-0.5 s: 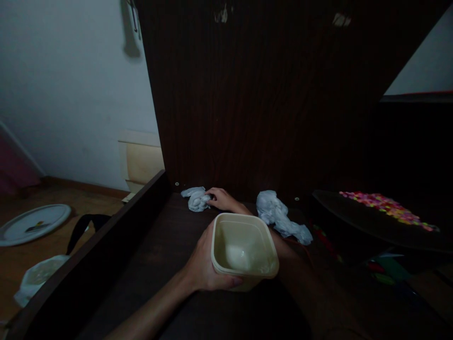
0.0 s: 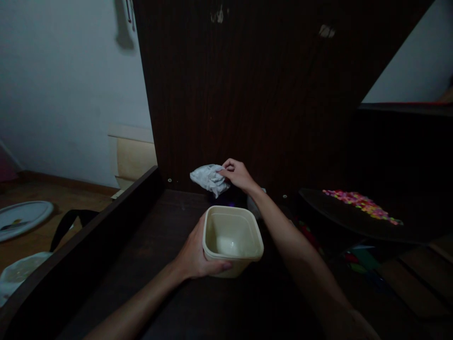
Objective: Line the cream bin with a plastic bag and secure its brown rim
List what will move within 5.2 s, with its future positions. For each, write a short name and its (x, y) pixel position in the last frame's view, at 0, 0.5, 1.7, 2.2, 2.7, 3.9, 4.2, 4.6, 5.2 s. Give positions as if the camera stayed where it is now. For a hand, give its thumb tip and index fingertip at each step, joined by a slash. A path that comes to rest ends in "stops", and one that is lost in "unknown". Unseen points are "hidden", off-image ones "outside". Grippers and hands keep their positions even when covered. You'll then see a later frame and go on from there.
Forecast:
white plastic bag: (211, 178) (248, 173) (240, 186) (243, 181) (239, 186) (242, 251) (234, 254) (232, 245) (228, 252)
left hand: (230, 267)/(218, 211) (215, 254)/(205, 200) (195, 169)/(200, 162) (204, 171)/(204, 174) (197, 150)/(200, 158) (199, 269)/(232, 258) (209, 285)/(235, 274) (216, 290)/(239, 283) (210, 209)/(204, 216)
right hand: (217, 172)/(222, 172) (249, 159)/(254, 157) (266, 170)/(268, 171) (272, 161)/(272, 159) (272, 160)/(274, 160) (241, 221)/(230, 221) (233, 232)/(224, 242) (227, 244)/(228, 247) (254, 283)/(231, 255)

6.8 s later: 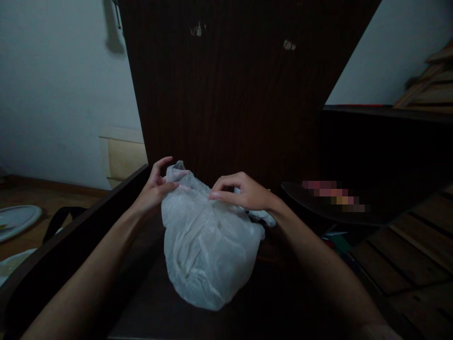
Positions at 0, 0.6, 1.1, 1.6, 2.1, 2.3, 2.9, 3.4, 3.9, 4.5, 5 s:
white plastic bag: (209, 236) (206, 217) (204, 213) (202, 215) (203, 187) (213, 184) (213, 190) (194, 188) (203, 185) (206, 174) (213, 148)
left hand: (183, 185)/(174, 159) (173, 188)/(176, 160) (165, 197)/(160, 176) (181, 220)/(186, 210) (137, 178)/(135, 171) (148, 194)/(149, 193) (133, 197)/(154, 188) (144, 167)/(139, 182) (157, 168)/(150, 166) (182, 176)/(145, 137) (136, 141)/(120, 106)
right hand: (213, 203)/(210, 206) (214, 227)/(213, 227) (201, 225)/(207, 219) (220, 240)/(211, 215) (247, 177)/(248, 176) (253, 157)/(256, 155) (243, 159)/(242, 165) (222, 206)/(223, 182) (258, 176)/(256, 177) (254, 159)/(248, 167) (282, 121)/(260, 131)

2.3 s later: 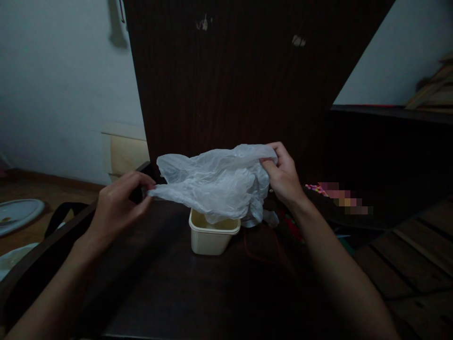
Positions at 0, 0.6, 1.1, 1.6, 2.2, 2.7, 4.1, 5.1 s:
white plastic bag: (216, 183) (215, 190) (197, 187) (206, 184) (209, 173) (217, 147) (223, 160) (208, 230)
left hand: (150, 192)/(151, 191) (135, 194)/(157, 186) (147, 164)/(141, 180) (159, 166)/(153, 163) (184, 175)/(148, 134) (139, 137)/(123, 101) (132, 138)/(111, 109) (161, 191)/(167, 177)
right hand: (258, 157)/(261, 155) (247, 159)/(246, 164) (225, 206)/(227, 182) (262, 177)/(260, 177) (258, 159)/(252, 167) (290, 120)/(266, 131) unknown

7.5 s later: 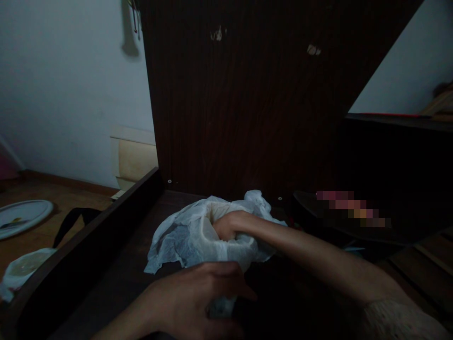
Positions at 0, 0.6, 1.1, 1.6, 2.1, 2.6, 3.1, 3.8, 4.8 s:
white plastic bag: (216, 243) (218, 240) (216, 239) (226, 246) (226, 248) (225, 249) (218, 252) (213, 252) (215, 254)
left hand: (238, 332)/(257, 301) (230, 253)/(234, 252) (221, 250)/(239, 244) (222, 226)/(223, 229) (216, 216)/(221, 209) (207, 205)/(203, 206) (201, 210)/(197, 218) (201, 205)/(198, 214) (200, 201)/(200, 200)
right hand: (209, 243)/(209, 238) (219, 246)/(218, 243) unknown

